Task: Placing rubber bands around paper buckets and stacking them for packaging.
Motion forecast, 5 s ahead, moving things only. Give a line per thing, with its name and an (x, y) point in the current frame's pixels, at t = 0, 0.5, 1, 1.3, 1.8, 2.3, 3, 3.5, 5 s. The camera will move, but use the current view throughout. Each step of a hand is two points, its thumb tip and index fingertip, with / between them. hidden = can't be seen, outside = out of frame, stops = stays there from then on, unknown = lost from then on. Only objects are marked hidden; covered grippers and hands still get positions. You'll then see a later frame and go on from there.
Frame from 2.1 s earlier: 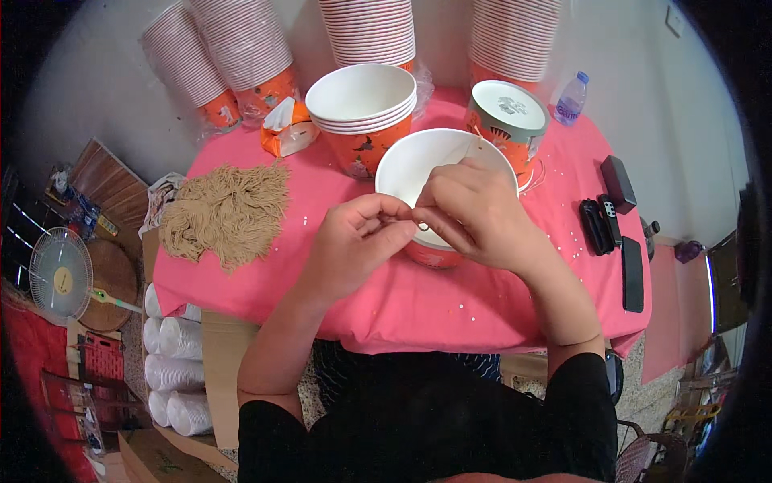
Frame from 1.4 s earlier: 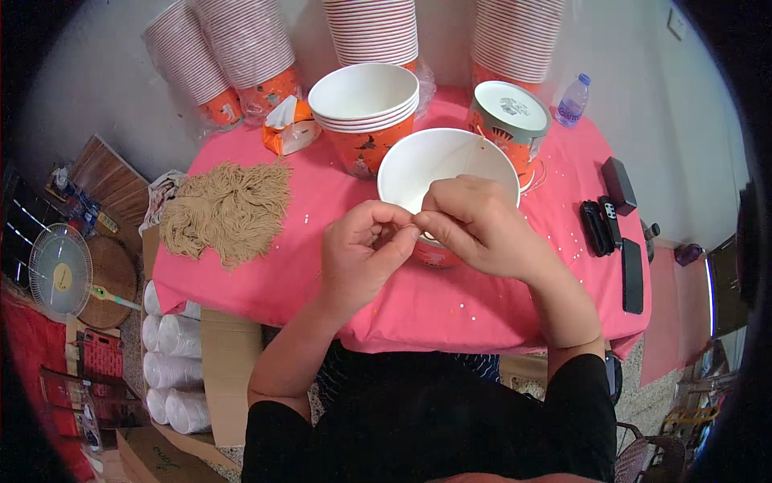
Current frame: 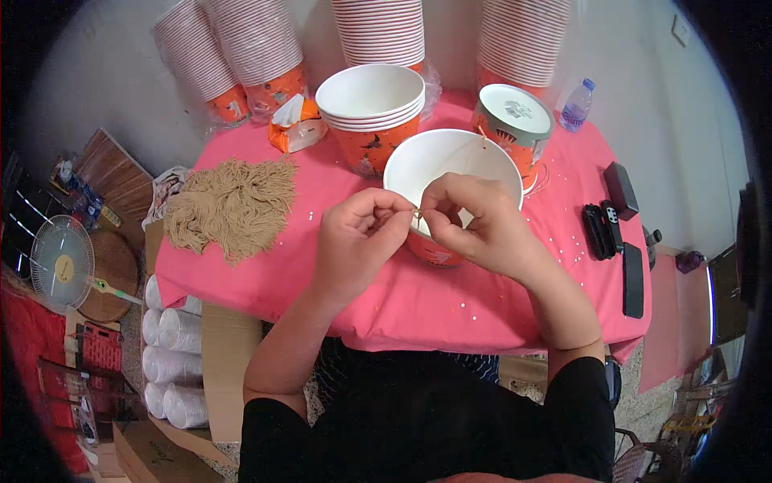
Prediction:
orange paper bucket: (449, 196) (449, 196) (449, 196) (449, 196) (453, 203) (465, 199) (444, 216) (547, 105) (500, 131)
tan twine string: (419, 214) (429, 210) (436, 208) (428, 213) (451, 188) (461, 186) (430, 207) hidden hidden
left hand: (404, 215)/(408, 205) (401, 223)/(402, 216) (423, 217)/(423, 198) (414, 223)/(414, 215) (395, 231)/(390, 231) (403, 242)/(408, 226) (371, 209)/(365, 200) (392, 223)/(395, 206) (394, 227)/(388, 202)
right hand: (431, 216)/(433, 212) (453, 210)/(453, 199) (447, 217)/(446, 200) (452, 227)/(448, 208) (509, 169)/(509, 144) (528, 133)/(530, 121) (508, 298)/(503, 229) (615, 69)/(610, 82) (420, 116)/(406, 97)

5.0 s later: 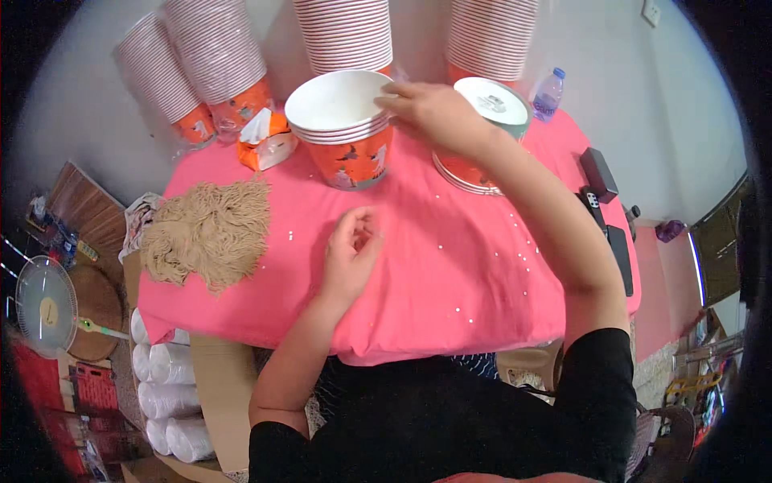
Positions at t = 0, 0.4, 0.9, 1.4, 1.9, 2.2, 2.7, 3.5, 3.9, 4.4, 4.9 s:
orange paper bucket: (340, 111) (348, 110) (345, 108) (359, 86) (386, 229) (397, 227) (405, 218) (433, 230) (432, 221) (432, 220) (438, 213)
left hand: (380, 236)/(371, 212) (355, 141)/(300, 116) (343, 121)/(302, 110) (317, 125)/(300, 117) (252, 225)/(249, 218) (258, 226)/(255, 222) (255, 225)/(252, 220) (372, 201)/(373, 193) (409, 231)/(415, 218) (415, 247)/(410, 238) (379, 253)/(388, 235)
right hand: (398, 120)/(383, 102) (387, 127)/(389, 124) (372, 121)/(379, 117) (455, 74)/(461, 60) (479, 259)/(477, 237) (488, 254)/(482, 232) (489, 241)/(478, 225) (484, 173)/(474, 161) (479, 218)/(477, 204) (472, 223)/(472, 208) (486, 238)/(484, 228)

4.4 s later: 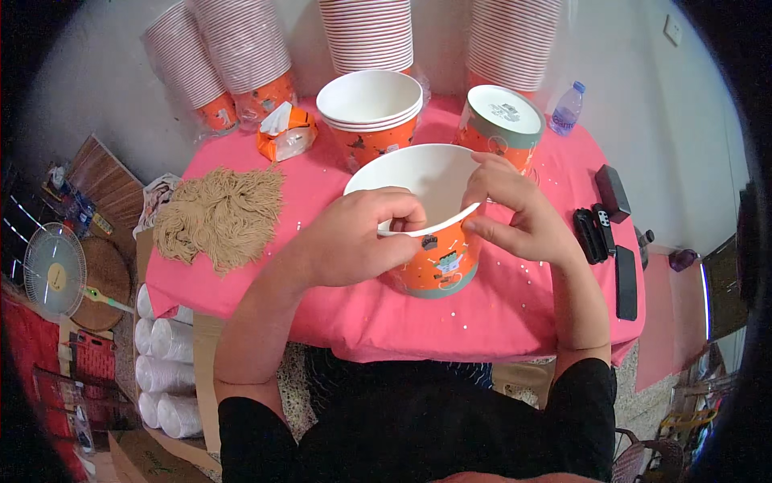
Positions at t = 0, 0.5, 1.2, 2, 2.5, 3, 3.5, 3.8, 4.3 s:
orange paper bucket: (425, 220) (431, 213) (404, 254) (401, 255) (454, 168) (449, 173) (424, 192) (401, 212) (398, 220)
left hand: (409, 246)/(405, 237) (375, 250)/(384, 232) (368, 199)/(390, 182) (387, 201)/(392, 191) (282, 188)/(293, 180) (262, 216)/(263, 209) (269, 211)/(268, 207) (258, 215)/(255, 212) (299, 185)/(293, 178)
right hand: (469, 227)/(470, 212) (482, 243)/(481, 233) (486, 294)/(481, 297) (472, 294)/(468, 294) (500, 150)/(482, 149) (487, 161)/(467, 165) (499, 220)/(492, 205) (462, 271)/(450, 268) (465, 282)/(452, 278)

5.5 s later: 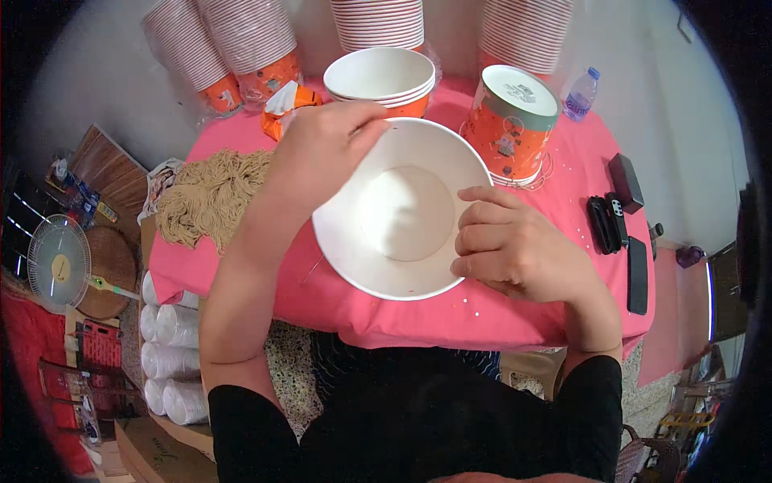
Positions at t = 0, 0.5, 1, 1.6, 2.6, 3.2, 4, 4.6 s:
orange paper bucket: (404, 209) (458, 179) (439, 167) (408, 179) stops
tan twine string: hidden hidden hidden hidden hidden hidden (272, 206) (365, 243)
thin pale stick: (315, 266) (315, 266) (324, 245) hidden hidden hidden hidden hidden
left hand: (380, 127)/(377, 116) (349, 203)/(348, 205) (329, 246)/(321, 242) (369, 310)/(366, 302) (337, 281)/(333, 272) (265, 203)/(264, 200) (282, 209)/(278, 202) (366, 247)/(361, 243)
right hand: (475, 276)/(466, 269) (522, 220)/(515, 206) (502, 211)/(494, 195) (440, 294)/(422, 276) (552, 247)/(565, 249) (450, 224)/(453, 209) (452, 228)/(457, 216) (435, 248)/(429, 225)

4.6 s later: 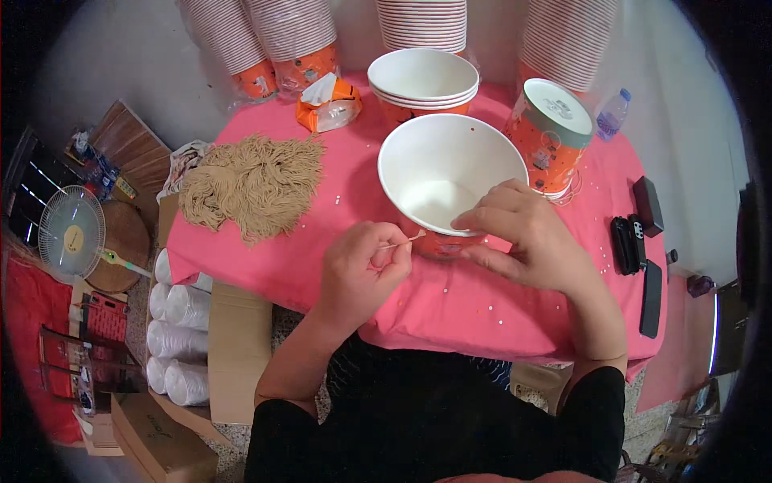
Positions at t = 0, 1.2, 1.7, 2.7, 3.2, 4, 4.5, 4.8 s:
orange paper bucket: (451, 185) (449, 183) (470, 186) stops
tan twine string: (401, 242) (425, 231) (468, 184) (440, 225) (455, 189) (464, 196) (449, 221) (447, 232)
left hand: (401, 246)/(397, 241) (425, 241)/(415, 237) (362, 222)/(363, 207) (396, 204)/(402, 203) (442, 213)/(441, 211) (418, 210)/(424, 203) (429, 218)/(431, 212) (431, 229)/(430, 219)
right hand: (471, 253)/(468, 230) (442, 226)/(440, 227) (579, 149)/(586, 144) (509, 219)/(507, 214) (477, 169)/(477, 163) (483, 199)/(484, 188) (452, 219)/(460, 208) (445, 221)/(456, 214)

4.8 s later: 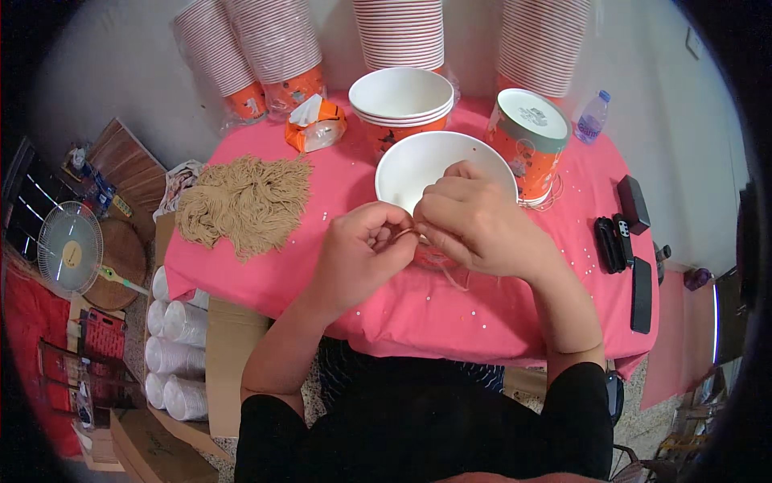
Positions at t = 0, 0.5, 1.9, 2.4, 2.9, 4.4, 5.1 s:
tan twine string: (425, 242) (428, 247) (406, 220) (415, 225) (419, 219) (466, 183) (452, 137)
left hand: (410, 240)/(409, 230) (406, 232)/(405, 229) (389, 213)/(397, 218) (402, 222)/(411, 219) (407, 222)/(408, 212) (411, 247)/(410, 237) (414, 243)/(441, 255)
right hand: (421, 231)/(432, 224) (422, 232)/(439, 238) (416, 228)/(416, 215) (427, 224)/(428, 216) (430, 224)/(434, 213) (505, 149)/(489, 183) (482, 94)/(467, 101)

